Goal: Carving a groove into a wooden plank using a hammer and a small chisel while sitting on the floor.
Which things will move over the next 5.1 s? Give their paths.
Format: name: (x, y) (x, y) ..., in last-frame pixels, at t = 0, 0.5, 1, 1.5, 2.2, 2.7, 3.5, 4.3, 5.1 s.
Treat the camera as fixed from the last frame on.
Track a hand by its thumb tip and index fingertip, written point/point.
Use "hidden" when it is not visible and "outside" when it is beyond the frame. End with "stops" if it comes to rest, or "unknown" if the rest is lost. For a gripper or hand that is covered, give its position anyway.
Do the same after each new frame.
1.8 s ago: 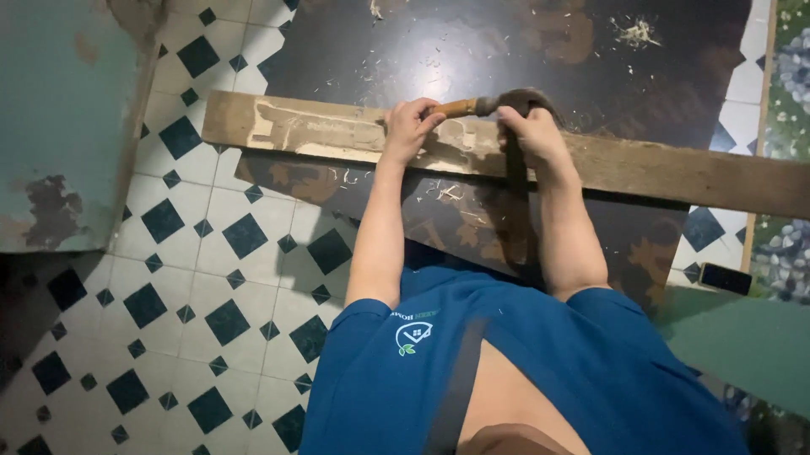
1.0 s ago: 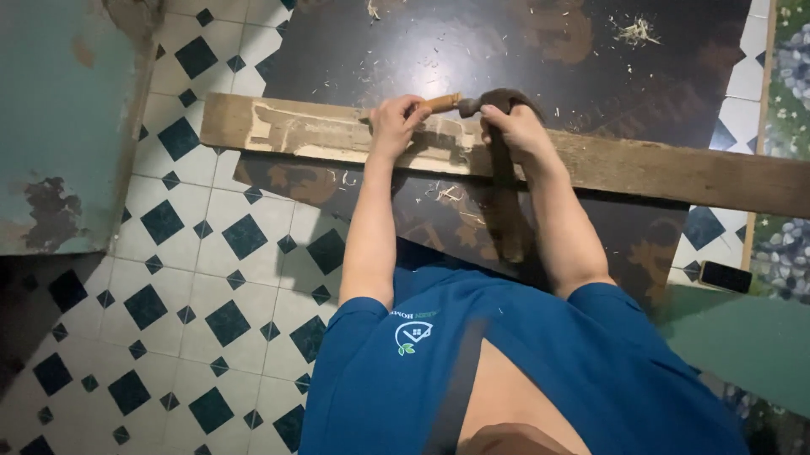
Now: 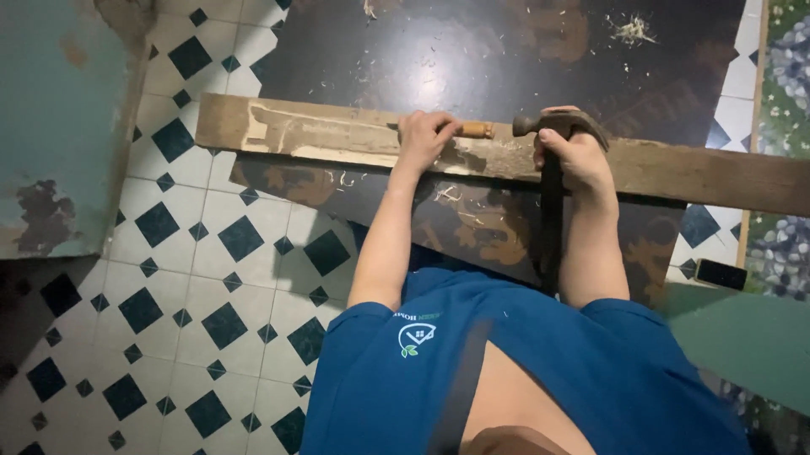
claw hammer with dark handle: (552, 164) (533, 165) (545, 166) (567, 170) (530, 153) (534, 169) (539, 167) (557, 163) (546, 158)
small wooden-handled chisel: (444, 128) (442, 129) (445, 125) (451, 126) (439, 121) (414, 124) (455, 131) stops
left hand: (462, 123)/(459, 126) (461, 124)/(459, 128) (459, 112)/(458, 119) (469, 120)/(465, 120) (456, 117)/(450, 116) (432, 111)/(426, 117) (488, 129)/(475, 128) (484, 128)/(471, 126) (481, 125)/(468, 126)
right hand: (537, 131)/(542, 109) (507, 122)/(512, 142) (524, 132)/(529, 147) (547, 139)/(556, 117) (508, 117)/(514, 140) (496, 143)/(512, 166) (507, 127)/(514, 150) (532, 125)/(535, 131) (522, 115)/(527, 120)

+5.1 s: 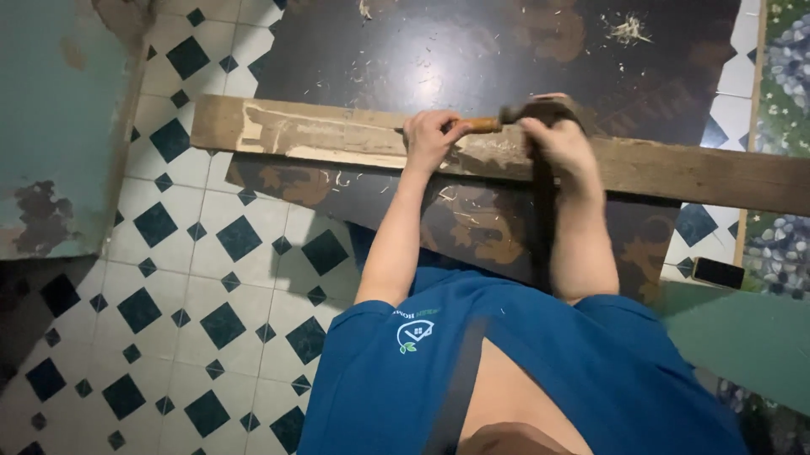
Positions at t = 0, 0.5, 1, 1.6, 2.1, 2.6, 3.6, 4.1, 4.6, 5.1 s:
claw hammer with dark handle: (540, 157) (544, 158) (567, 169) (545, 160) (544, 166) (568, 166) (554, 163) (557, 167) (581, 176) (559, 166)
left hand: (475, 125)/(463, 125) (471, 121)/(460, 122) (482, 123)/(467, 135) (473, 117)/(458, 130) (458, 108)/(448, 125) (458, 113)/(448, 127) (483, 121)/(468, 132) (478, 117)/(466, 128) (475, 120)/(460, 123) (483, 123)/(465, 123)
right hand: (515, 114)/(521, 119) (519, 125)/(524, 143) (541, 140)/(553, 120) (513, 133)/(525, 161) (513, 128)/(522, 145) (537, 123)/(547, 148) (527, 133)/(535, 155) (529, 135)/(541, 157) (544, 138)/(555, 168) (524, 130)/(536, 151)

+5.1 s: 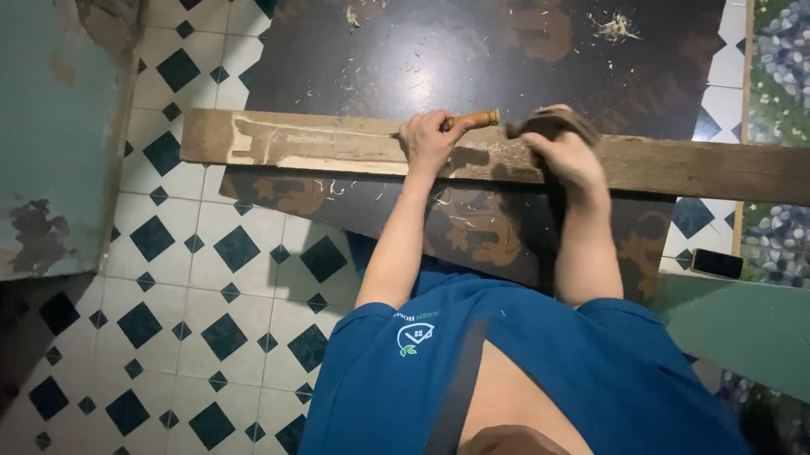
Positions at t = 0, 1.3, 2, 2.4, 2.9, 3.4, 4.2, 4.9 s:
claw hammer with dark handle: (551, 164) (600, 257) (641, 324) (668, 316) (624, 240) (583, 205) (602, 196) (604, 170)
small wooden-handled chisel: (448, 125) (477, 154) (468, 131) (466, 120) (475, 144) (481, 161) (493, 166) (426, 102)
long carved wooden plank: (497, 154) (497, 154) (497, 154) (497, 154) (524, 158) (506, 168) (518, 153) (530, 163)
left hand: (473, 124)/(456, 124) (502, 165)/(488, 151) (479, 139)/(469, 122) (473, 132)/(465, 120) (486, 155)/(477, 143) (496, 175)/(491, 155) (516, 169)/(504, 157) (440, 108)/(436, 99)
right hand: (515, 130)/(527, 150) (581, 231)/(587, 208) (594, 293)/(604, 264) (611, 282)/(614, 254) (566, 223)/(566, 193) (531, 195)/(531, 159) (552, 183)/(556, 152) (558, 164)/(559, 123)

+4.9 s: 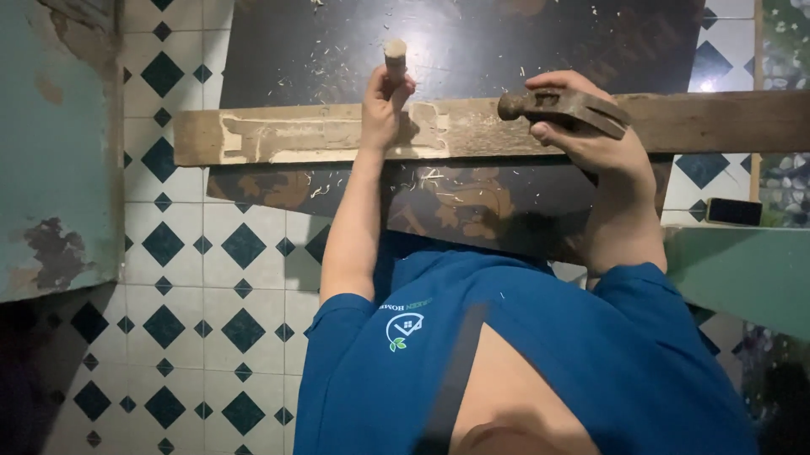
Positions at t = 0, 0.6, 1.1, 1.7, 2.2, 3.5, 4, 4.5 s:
claw hammer with dark handle: (582, 131) (573, 102) (497, 71) (486, 90) (502, 82) (494, 92) (483, 81) (478, 95)
small wooden-handled chisel: (395, 78) (396, 84) (392, 97) (403, 108) (392, 98) (374, 93) (392, 102) (391, 107)
left hand: (410, 83)/(406, 74) (404, 83)/(408, 67) (411, 93)/(404, 89) (421, 104)/(418, 99) (410, 99)/(408, 93) (386, 89)/(391, 99) (415, 102)/(408, 97) (397, 94)/(396, 81)
right hand: (532, 131)/(530, 85) (509, 114)/(503, 62) (414, 73)/(413, 36) (406, 100)/(404, 57) (420, 97)/(417, 52) (414, 108)/(413, 61) (386, 96)/(392, 49) (391, 105)/(404, 87)

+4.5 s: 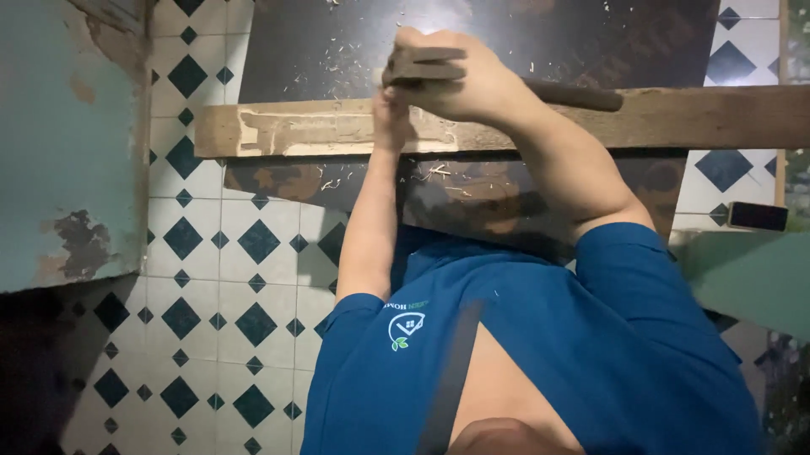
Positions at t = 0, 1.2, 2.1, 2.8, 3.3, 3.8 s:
claw hammer with dark handle: (475, 80) (454, 70) (464, 66) (478, 50) (492, 73) (508, 76)
small wooden-handled chisel: (397, 101) (387, 108) (376, 98) (398, 95) (346, 121) (374, 111)
left hand: (404, 88)/(403, 75) (391, 91)/(389, 82) (387, 84)/(391, 88) (417, 89)/(404, 100) (321, 111)/(342, 125) (379, 99)/(383, 105)
right hand: (390, 90)/(402, 73) (356, 79)/(361, 60) (383, 83)/(382, 58) (389, 63)/(415, 53) (399, 93)/(429, 81) (416, 99)/(436, 78)

